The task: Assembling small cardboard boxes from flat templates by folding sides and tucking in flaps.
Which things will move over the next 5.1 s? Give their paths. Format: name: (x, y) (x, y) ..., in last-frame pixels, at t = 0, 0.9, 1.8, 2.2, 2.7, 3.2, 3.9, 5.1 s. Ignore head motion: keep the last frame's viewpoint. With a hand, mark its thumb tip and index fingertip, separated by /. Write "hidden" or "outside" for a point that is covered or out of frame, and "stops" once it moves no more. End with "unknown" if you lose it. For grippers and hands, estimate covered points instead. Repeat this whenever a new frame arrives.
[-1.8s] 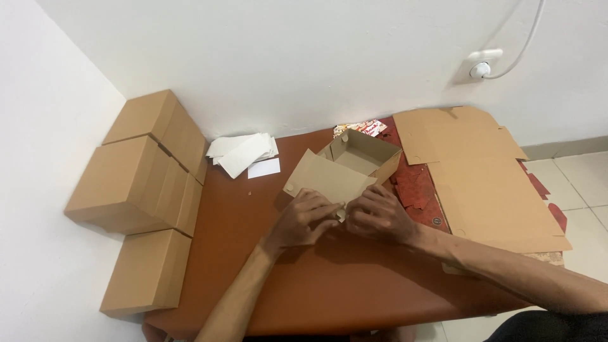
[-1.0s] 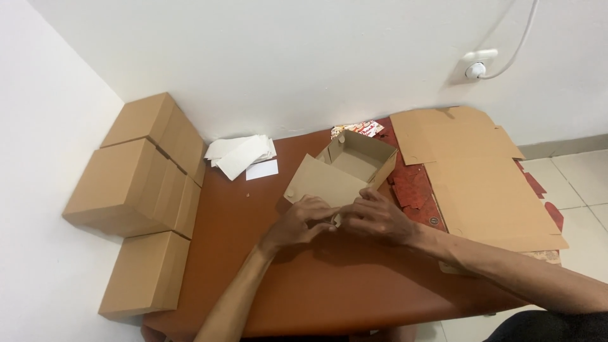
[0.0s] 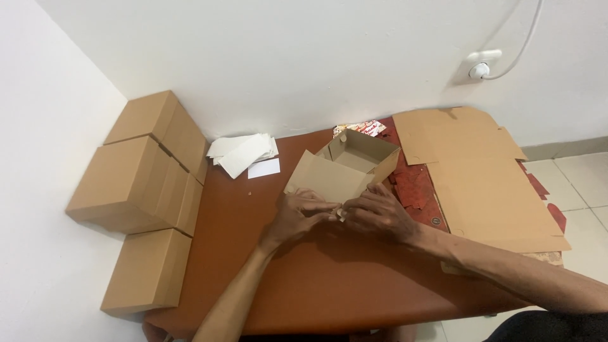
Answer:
small brown cardboard box with hinged lid: (343, 172) (343, 172) (343, 173) (340, 170) (339, 168) (339, 168) (338, 171) (330, 200)
left hand: (332, 216)/(336, 204) (334, 218)/(336, 208) (332, 219)/(337, 205) (336, 217)/(335, 204) (336, 217)/(336, 205) (334, 219)/(337, 209) (335, 222)/(331, 219) (286, 184)/(284, 167)
right hand: (354, 206)/(350, 219) (346, 211)/(347, 219) (347, 218)/(349, 220) (343, 209)/(344, 213) (343, 211)/(341, 214) (341, 208)/(342, 211) (338, 213)/(339, 210) (353, 186)/(351, 179)

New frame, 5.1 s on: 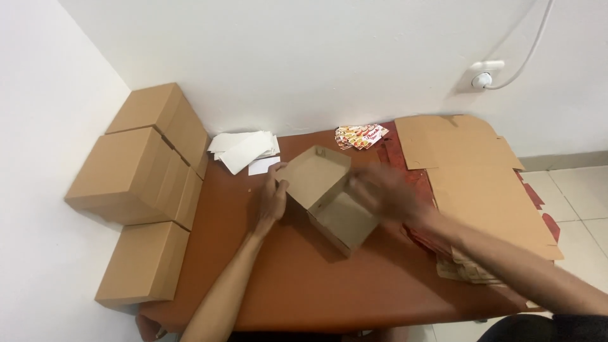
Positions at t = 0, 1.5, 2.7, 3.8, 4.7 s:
small brown cardboard box with hinged lid: (331, 200) (337, 199) (340, 192) (339, 196) (337, 191)
colorful thank-you card: hidden (345, 142) (332, 213) (332, 213) hidden
white paper napkin: (245, 152) (245, 152) (248, 152) (281, 156) (334, 210)
left hand: (287, 182)/(286, 165) (285, 187)/(289, 163) (243, 168)/(231, 158) (276, 176)/(273, 160) (295, 172)/(286, 146)
right hand: (355, 187)/(354, 181) (344, 133)/(347, 123) (361, 145)/(358, 135) (360, 154)/(357, 142) (362, 157)/(363, 116)

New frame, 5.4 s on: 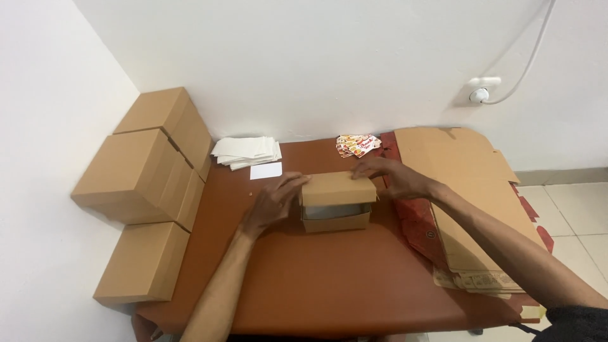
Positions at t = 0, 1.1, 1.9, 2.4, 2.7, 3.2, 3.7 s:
small brown cardboard box with hinged lid: (336, 199) (337, 200) (335, 201) (336, 200) (335, 199) (336, 198) (309, 180)
left hand: (296, 193)/(311, 180) (317, 225)/(317, 180) (317, 229)/(317, 184) (318, 234)/(319, 183) (317, 235)/(318, 182) (320, 231)/(309, 170) (306, 218)/(273, 161)
right hand: (371, 197)/(353, 174) (360, 232)/(348, 178) (368, 232)/(344, 188) (353, 220)/(343, 189) (358, 172)/(356, 162) (367, 189)/(359, 175) (362, 181)/(354, 175)

